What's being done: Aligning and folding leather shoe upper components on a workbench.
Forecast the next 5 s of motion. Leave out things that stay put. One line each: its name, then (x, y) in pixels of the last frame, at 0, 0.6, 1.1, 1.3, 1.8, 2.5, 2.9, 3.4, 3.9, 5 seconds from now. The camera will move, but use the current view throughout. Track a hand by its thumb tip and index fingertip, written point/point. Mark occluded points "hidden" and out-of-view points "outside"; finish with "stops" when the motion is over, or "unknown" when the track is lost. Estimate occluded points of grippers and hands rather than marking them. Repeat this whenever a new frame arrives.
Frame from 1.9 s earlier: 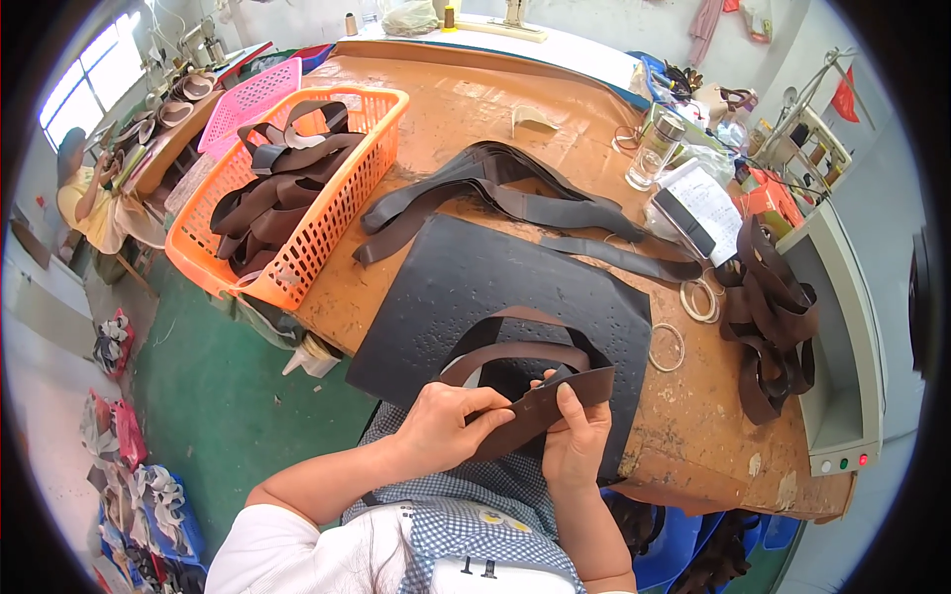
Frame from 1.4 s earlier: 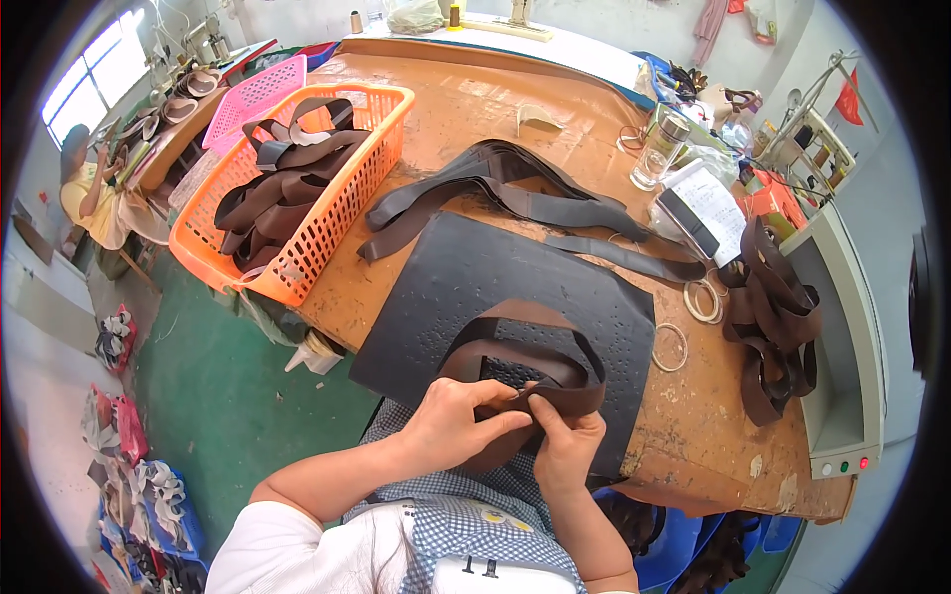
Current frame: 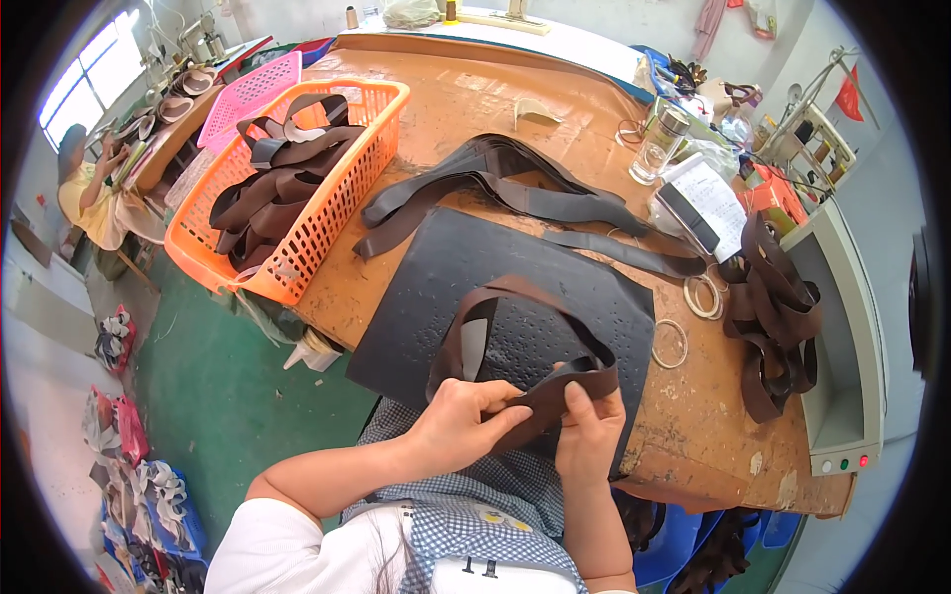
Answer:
brown leather loop with grey lining: (538, 398) (537, 398) (534, 395) (535, 396) (509, 364) (522, 418) (536, 396) (540, 399) (533, 356) (558, 347)
left hand: (523, 419)/(523, 401) (516, 417)/(517, 412) (516, 414)/(515, 406) (516, 417)/(515, 409) (521, 406)/(521, 399) (530, 342)/(536, 338) (527, 412)/(518, 404) (526, 412)/(531, 398) (508, 427)/(505, 411) (521, 381)/(516, 348)
right hand: (572, 383)/(582, 366) (574, 389)/(585, 375) (561, 397)/(576, 389) (562, 398)/(577, 391) (538, 407)/(550, 404) (544, 407)/(554, 400) (557, 390)/(568, 385) (560, 390)/(575, 386) (608, 299)/(616, 291) (555, 418)/(565, 401)

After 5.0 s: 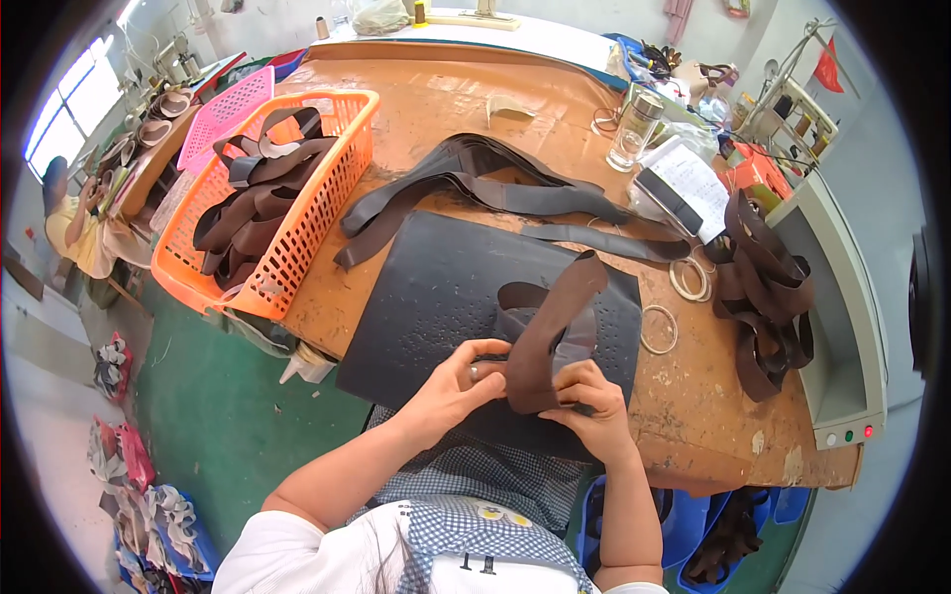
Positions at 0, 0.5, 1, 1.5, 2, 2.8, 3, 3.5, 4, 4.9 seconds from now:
brown leather loop with grey lining: (541, 342) (533, 349) (499, 356) (496, 340) (469, 346) (467, 356) (455, 350) (455, 346) (454, 341) (467, 340)
left hand: (506, 379)/(499, 345) (494, 362)/(501, 346) (440, 285)/(435, 266) (470, 356)/(490, 351) (478, 385)/(491, 364) (452, 397)/(467, 350) (455, 401)/(469, 354) (464, 399)/(457, 374) (465, 381)/(464, 355) (476, 376)/(481, 356)
right hand: (544, 412)/(552, 395) (523, 416)/(526, 388) (501, 449)/(522, 439) (501, 417)/(513, 399) (484, 425)/(518, 378) (479, 425)/(502, 388) (473, 431)/(486, 409) (475, 418)/(488, 405) (476, 417)/(493, 405) (505, 400)/(517, 391)

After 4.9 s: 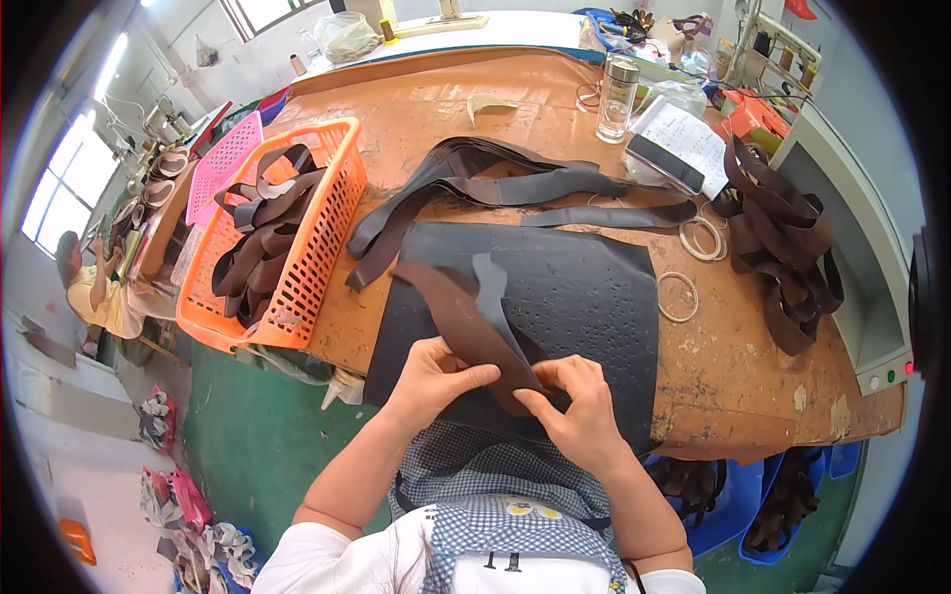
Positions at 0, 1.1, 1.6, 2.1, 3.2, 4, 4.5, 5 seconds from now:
brown leather loop with grey lining: (478, 339) (478, 343) (475, 346) (473, 344) (487, 361) (498, 357) (501, 365) (502, 373)
left hand: (492, 373)/(495, 352) (496, 368)/(494, 351) (483, 367)/(483, 343) (468, 349)/(468, 332) (470, 355)/(470, 331) (493, 367)/(493, 352) (477, 353)/(477, 332) (471, 351)/(468, 343)
right hand: (525, 393)/(537, 381) (516, 382)/(522, 382) (513, 381)/(514, 380) (513, 390)/(514, 389) (507, 379)/(516, 376) stops

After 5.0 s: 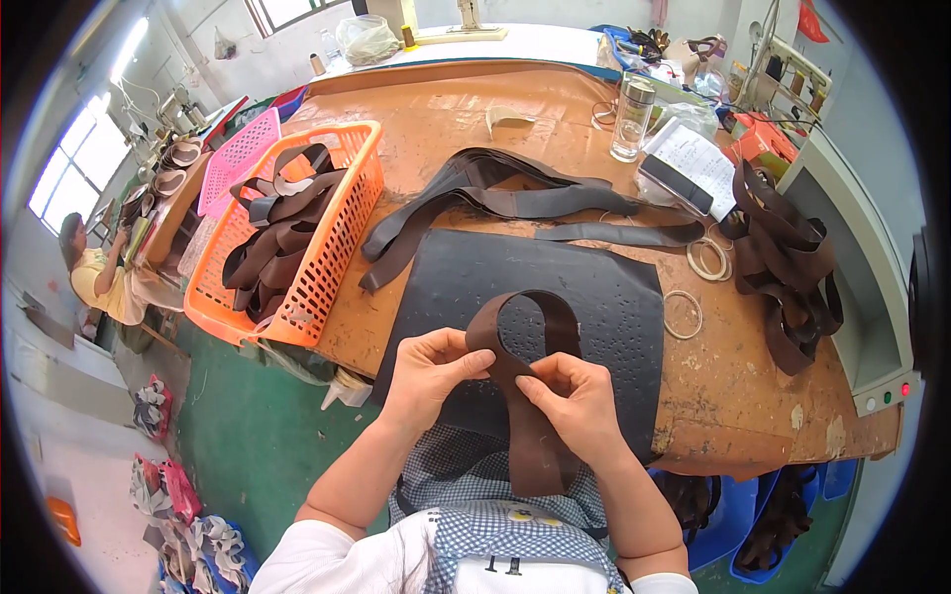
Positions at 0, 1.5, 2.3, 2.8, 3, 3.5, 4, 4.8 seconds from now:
brown leather loop with grey lining: (514, 380) (515, 395) (466, 396) (554, 299) (628, 229) (573, 367) (567, 414) (572, 377)
left hand: (485, 357)/(482, 349) (490, 354)/(481, 350) (440, 304)/(457, 312) (510, 277)/(507, 284) (495, 336)/(517, 313) (500, 413)/(511, 391) (502, 422)/(514, 411) (514, 413)/(509, 394)
right hand: (519, 382)/(522, 378) (508, 380)/(512, 374) (498, 439)/(503, 438) (605, 329)/(595, 316) (609, 325)/(589, 314) (545, 415)/(536, 401) (541, 421)/(532, 405) (547, 415)/(539, 398)

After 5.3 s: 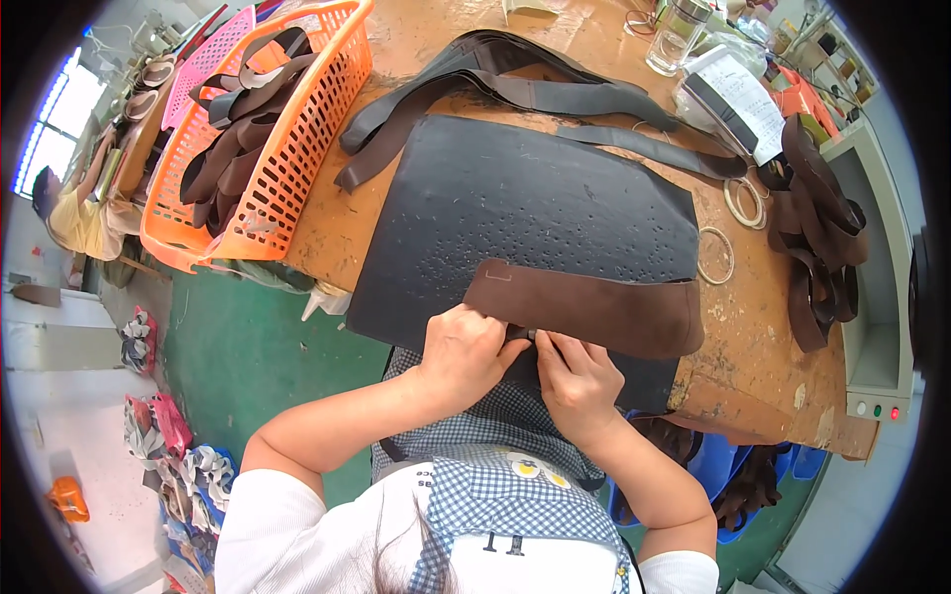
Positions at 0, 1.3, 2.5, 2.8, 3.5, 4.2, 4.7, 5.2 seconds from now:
brown leather loop with grey lining: (585, 309) (522, 241) (525, 240) (523, 239) (483, 260) (453, 290) (471, 294) (468, 313)
left hand: (512, 346)/(509, 315) (504, 335)/(514, 319) (496, 356)/(518, 332) (495, 370)/(518, 341) (474, 363)/(482, 303) (442, 384)/(457, 314) (453, 386)/(471, 329) (398, 373)/(411, 325)
right hand: (548, 350)/(541, 332) (533, 366)/(535, 335) (546, 368)/(541, 339) (543, 368)/(541, 339) (517, 363)/(522, 326) (521, 397)/(537, 317) (510, 395)/(533, 331) (526, 364)/(495, 338)

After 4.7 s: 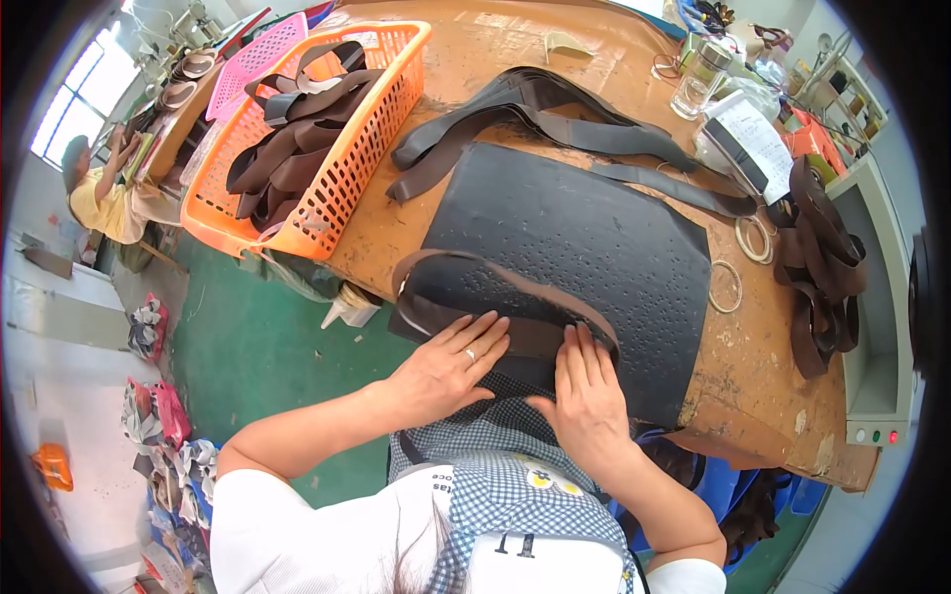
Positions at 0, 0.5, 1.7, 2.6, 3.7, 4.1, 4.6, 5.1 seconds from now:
brown leather loop with grey lining: (508, 309) (504, 325) (565, 287) (567, 284) (564, 373) (648, 295) (827, 225) (828, 240)
grey leather strip: (676, 187) (676, 187) (676, 187) (676, 187) (676, 187) (676, 187) (676, 187) (677, 164)
left hand: (483, 394)/(507, 340) (430, 378)/(449, 334) (510, 355)/(523, 337) (566, 283)/(554, 255) (577, 322)/(570, 314) (561, 246)/(593, 189) (491, 279)/(494, 242) (512, 319)/(519, 288)
right hand: (535, 406)/(562, 347) (554, 377)/(529, 350) (542, 365)/(550, 356) (538, 348)/(549, 330) (593, 318)/(597, 323) (737, 247)/(729, 239) (801, 227)/(801, 222) (701, 187)/(701, 183)

